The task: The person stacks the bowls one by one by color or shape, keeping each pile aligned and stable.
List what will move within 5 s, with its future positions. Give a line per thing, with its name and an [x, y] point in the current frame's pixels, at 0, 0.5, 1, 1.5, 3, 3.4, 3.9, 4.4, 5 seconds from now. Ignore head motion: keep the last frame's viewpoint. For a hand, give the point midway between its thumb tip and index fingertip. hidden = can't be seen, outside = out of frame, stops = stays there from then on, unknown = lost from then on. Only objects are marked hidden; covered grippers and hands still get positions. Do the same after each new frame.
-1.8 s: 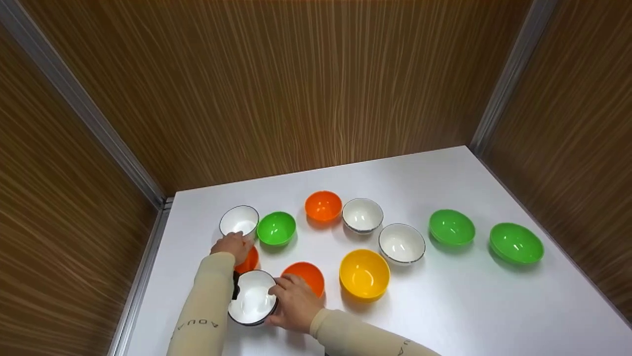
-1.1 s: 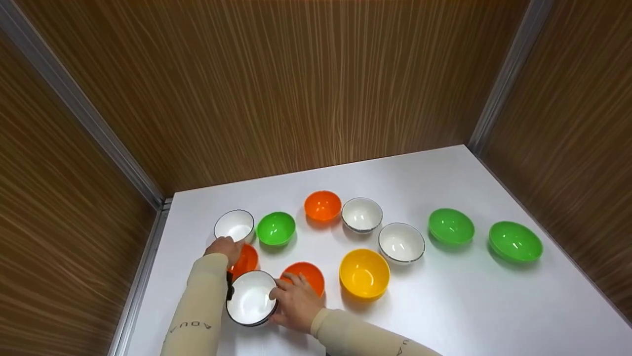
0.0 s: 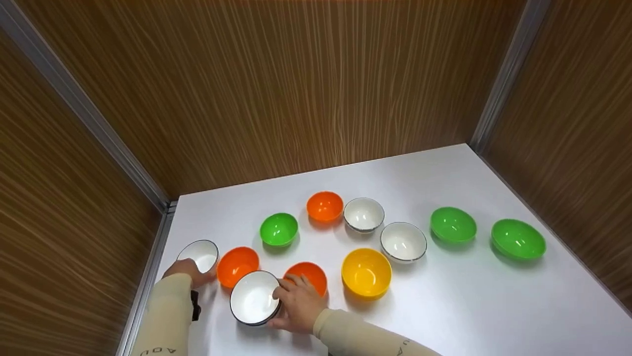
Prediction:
white bowl with black rim: [197, 258] [196, 270] [194, 285] [196, 283] [221, 268] [246, 277] [259, 285] stops
left hand: [211, 276] [212, 285] [203, 292] [206, 279] [232, 267] [257, 276] [268, 284] [270, 289] [271, 292]
right hand: [277, 309] [276, 310] [273, 300] [274, 293] unknown

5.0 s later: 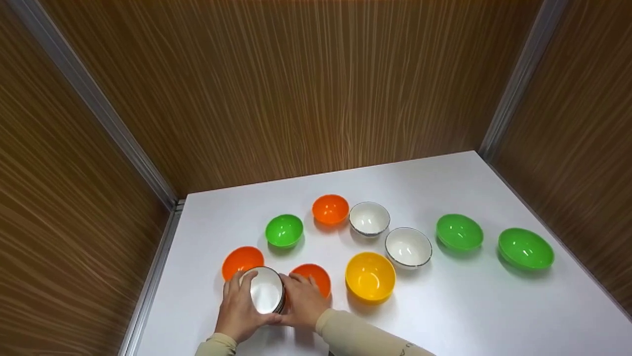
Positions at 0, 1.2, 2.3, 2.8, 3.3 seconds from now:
orange plastic bowl: [310, 282] [310, 282] [316, 277] [317, 271] [316, 272]
left hand: [275, 292] [314, 308] [319, 288] [319, 275] [319, 274]
right hand: [279, 293] [317, 260] [329, 259] [333, 256] [362, 235]

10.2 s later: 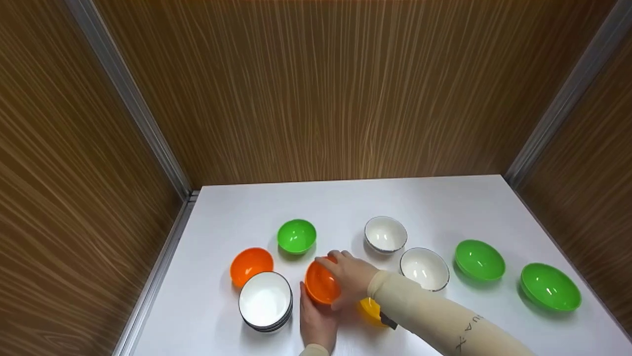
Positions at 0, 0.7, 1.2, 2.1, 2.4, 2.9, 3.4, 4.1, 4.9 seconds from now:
left hand: [325, 291] [325, 289] [324, 290] [327, 312] [330, 314] [274, 251] [247, 252] [260, 260] [262, 258]

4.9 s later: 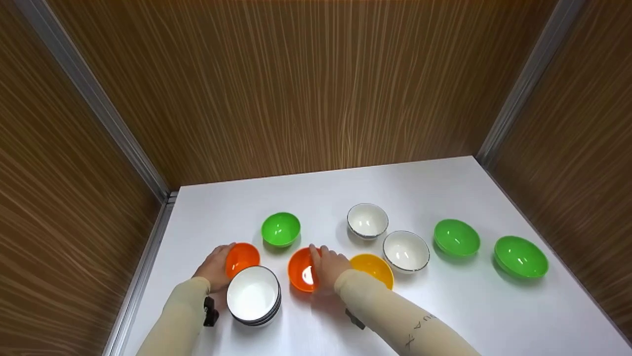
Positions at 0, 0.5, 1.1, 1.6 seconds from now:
orange plastic bowl: [241, 260] [234, 257] [220, 240] [240, 233]
left hand: [247, 253] [240, 253] [227, 240] [244, 233]
right hand: [316, 266] [314, 267] [316, 261] [326, 249]

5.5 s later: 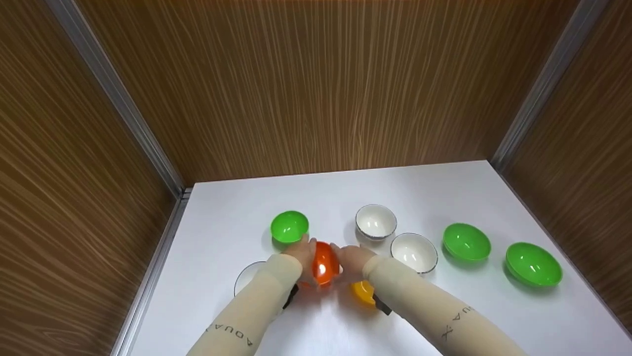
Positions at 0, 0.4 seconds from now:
right hand: [335, 259] [346, 240]

